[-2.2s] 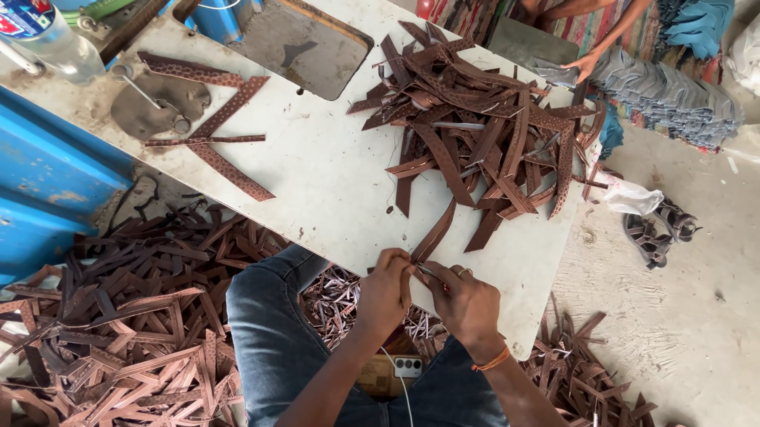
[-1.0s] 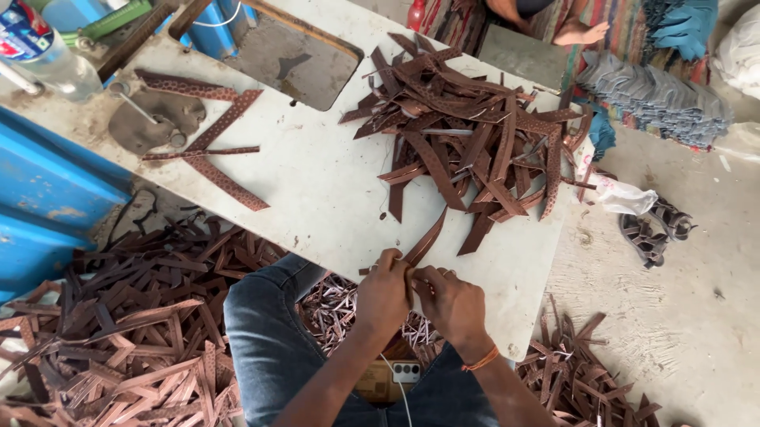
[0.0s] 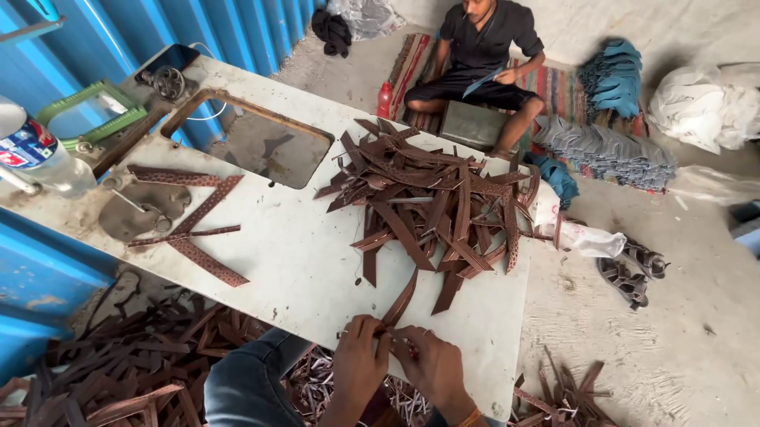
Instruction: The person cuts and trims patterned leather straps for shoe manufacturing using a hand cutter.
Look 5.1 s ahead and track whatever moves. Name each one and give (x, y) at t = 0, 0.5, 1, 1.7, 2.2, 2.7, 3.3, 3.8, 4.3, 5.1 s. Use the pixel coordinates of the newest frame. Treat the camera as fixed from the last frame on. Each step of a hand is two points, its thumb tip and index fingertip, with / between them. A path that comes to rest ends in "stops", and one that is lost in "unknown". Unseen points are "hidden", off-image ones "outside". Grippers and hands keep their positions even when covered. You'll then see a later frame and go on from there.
small red-handled thread snips: (404, 343) (401, 339) (403, 340) (396, 331) (390, 337) (394, 331) (390, 325) (392, 331) (391, 339) (350, 304)
left hand: (387, 332)/(379, 327) (384, 329)/(377, 325) (372, 328)/(372, 327) (369, 322)/(368, 324) (368, 326)/(364, 326) (366, 327)/(368, 326) (366, 321)/(366, 323) (364, 320)/(366, 320) (358, 320)/(363, 321) (320, 377)/(324, 370)
right hand: (394, 343)/(396, 330) (392, 342)/(396, 331) (398, 341)/(404, 329) (392, 333)/(397, 325) (385, 338)/(388, 330) (389, 337)/(401, 324) (386, 328)/(394, 324) (385, 335)/(396, 324) (383, 348)/(399, 327) (335, 314)/(344, 295)

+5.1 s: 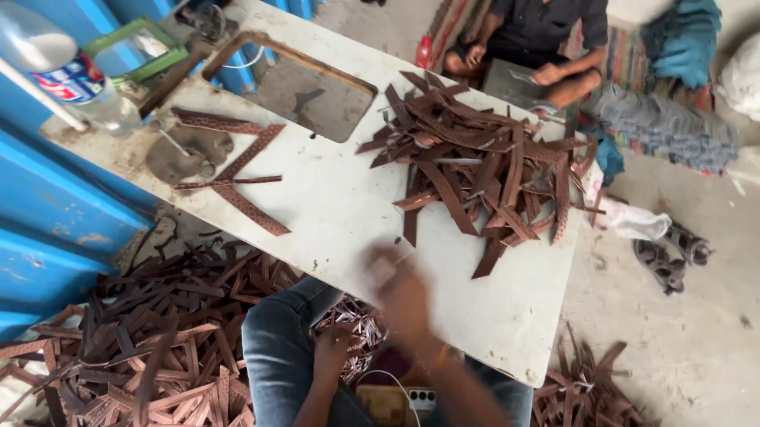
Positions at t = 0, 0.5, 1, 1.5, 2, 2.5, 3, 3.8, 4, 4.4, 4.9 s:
small red-handled thread snips: (389, 266) (453, 297) (516, 343) (507, 338) (466, 297) (454, 296) (449, 303) (441, 300) (446, 302) (440, 294) (445, 300)
brown V-shaped leather strap: hidden (413, 229) (449, 287) (426, 280) (421, 284) (423, 277) stops
left hand: (347, 334)/(351, 328) (369, 337)/(376, 341) (432, 280)/(448, 268) (419, 263)/(426, 250) (416, 295)/(415, 286) (417, 295)/(414, 285) (418, 286)/(416, 289) stops
right hand: (375, 275)/(383, 257) (432, 293)/(441, 274) (492, 338)/(493, 321) (498, 333)/(504, 316) (466, 300)/(465, 275) (433, 297)/(431, 285) (441, 304)/(447, 286) stops

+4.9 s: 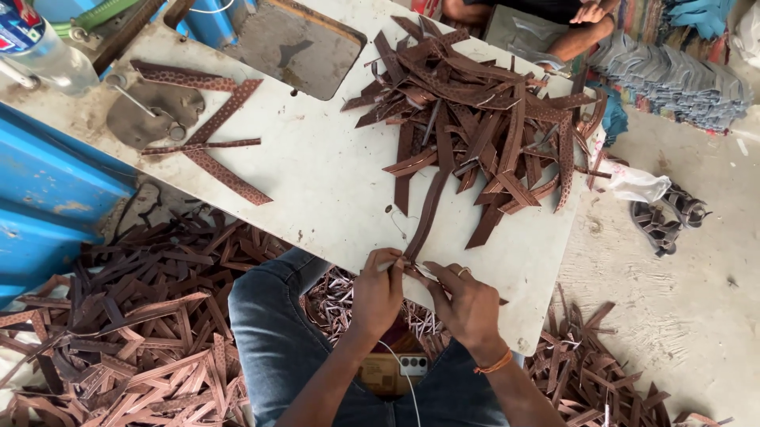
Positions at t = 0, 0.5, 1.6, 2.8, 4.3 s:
small red-handled thread snips: (431, 278) (419, 268) (427, 276) (419, 272) (417, 274)
left hand: (399, 262)/(399, 269) (399, 262)/(396, 262) (414, 266)/(405, 262) (399, 258)/(395, 262) (386, 257)/(384, 259)
right hand: (430, 278)/(430, 263) (422, 275)/(420, 263) (423, 275)/(420, 261) (421, 280)/(419, 261) (408, 280)/(417, 265)

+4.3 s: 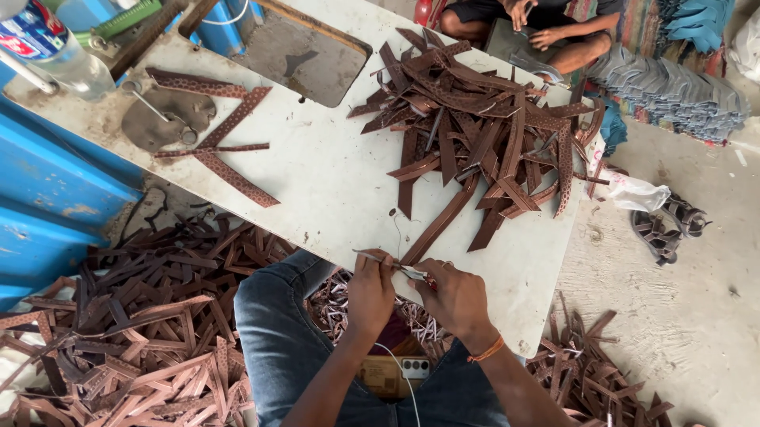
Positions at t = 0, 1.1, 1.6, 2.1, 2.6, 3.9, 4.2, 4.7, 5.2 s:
small red-handled thread snips: (419, 276) (424, 277) (429, 294) (395, 205) (422, 251) hidden hidden (456, 309) (464, 287)
brown V-shaped leather strap: (410, 260) (404, 262) (410, 276) hidden hidden hidden hidden hidden hidden
brown V-shaped leather strap: hidden hidden hidden hidden hidden (555, 185) (554, 181) (417, 256) (417, 254)
thin leather strip offcut: (375, 257) (305, 273) hidden hidden hidden hidden hidden hidden hidden
left hand: (389, 259)/(387, 262) (317, 268)/(329, 264) (338, 301)/(347, 298) (369, 317)/(365, 311) (364, 319)/(366, 316) (370, 321)/(367, 320) (367, 321)/(363, 319) (363, 329)/(361, 323) (414, 270)/(412, 255)
right hand: (411, 281)/(419, 268) (413, 280)/(427, 264) (423, 305)/(426, 280) (390, 216)/(391, 191) (410, 244)/(406, 235) (619, 275)/(607, 285) (560, 179)/(575, 179) (450, 303)/(447, 285) (454, 286)/(453, 268)

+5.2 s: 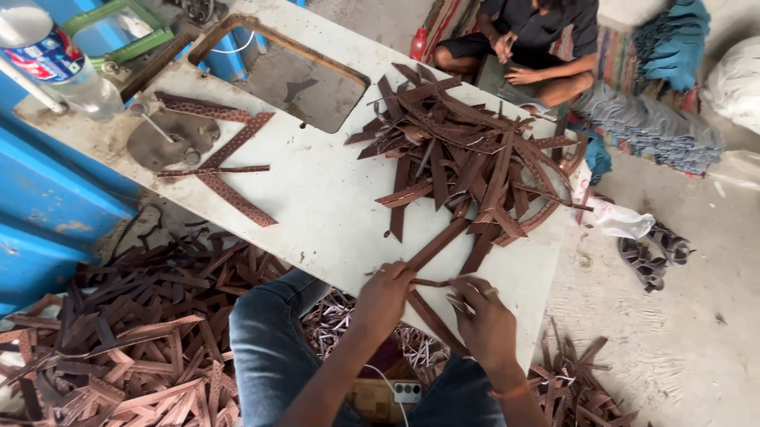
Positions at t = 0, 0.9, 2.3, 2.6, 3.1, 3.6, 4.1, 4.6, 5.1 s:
small red-handled thread snips: (461, 305) (422, 303) (426, 295) (424, 297) (431, 299) (426, 293) (437, 299) (426, 288) (426, 293)
left hand: (411, 288)/(410, 274) (404, 281)/(400, 283) stops
right hand: (451, 303)/(450, 286) (426, 304)/(429, 290) (430, 301)/(428, 286) (429, 301)/(426, 288) (430, 303)/(431, 281) (431, 300)/(430, 286) (432, 297)/(432, 284) (426, 291)/(428, 284) (427, 298)/(427, 285)

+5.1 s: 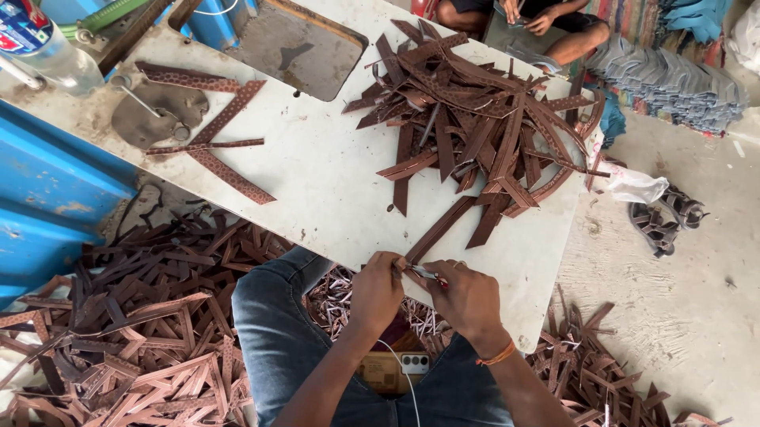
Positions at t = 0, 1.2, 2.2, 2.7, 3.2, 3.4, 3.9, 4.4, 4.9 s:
small red-handled thread snips: (426, 274) (417, 268) (415, 267) (417, 266) (417, 268) (413, 268) (412, 266) (404, 263) (401, 264)
left hand: (400, 262)/(399, 263) (387, 254)/(391, 258) (392, 250)/(388, 256) (390, 257)/(387, 264) (384, 252)/(378, 257) (387, 255)/(380, 258) (380, 252)/(377, 256) stops
right hand: (428, 279)/(427, 266) (415, 272)/(420, 262) (415, 272)/(418, 263) (410, 269)/(418, 259) (411, 272)/(418, 260) (410, 273)/(416, 262) (406, 271)/(415, 261) (401, 269)/(408, 260) (399, 268)/(405, 258)

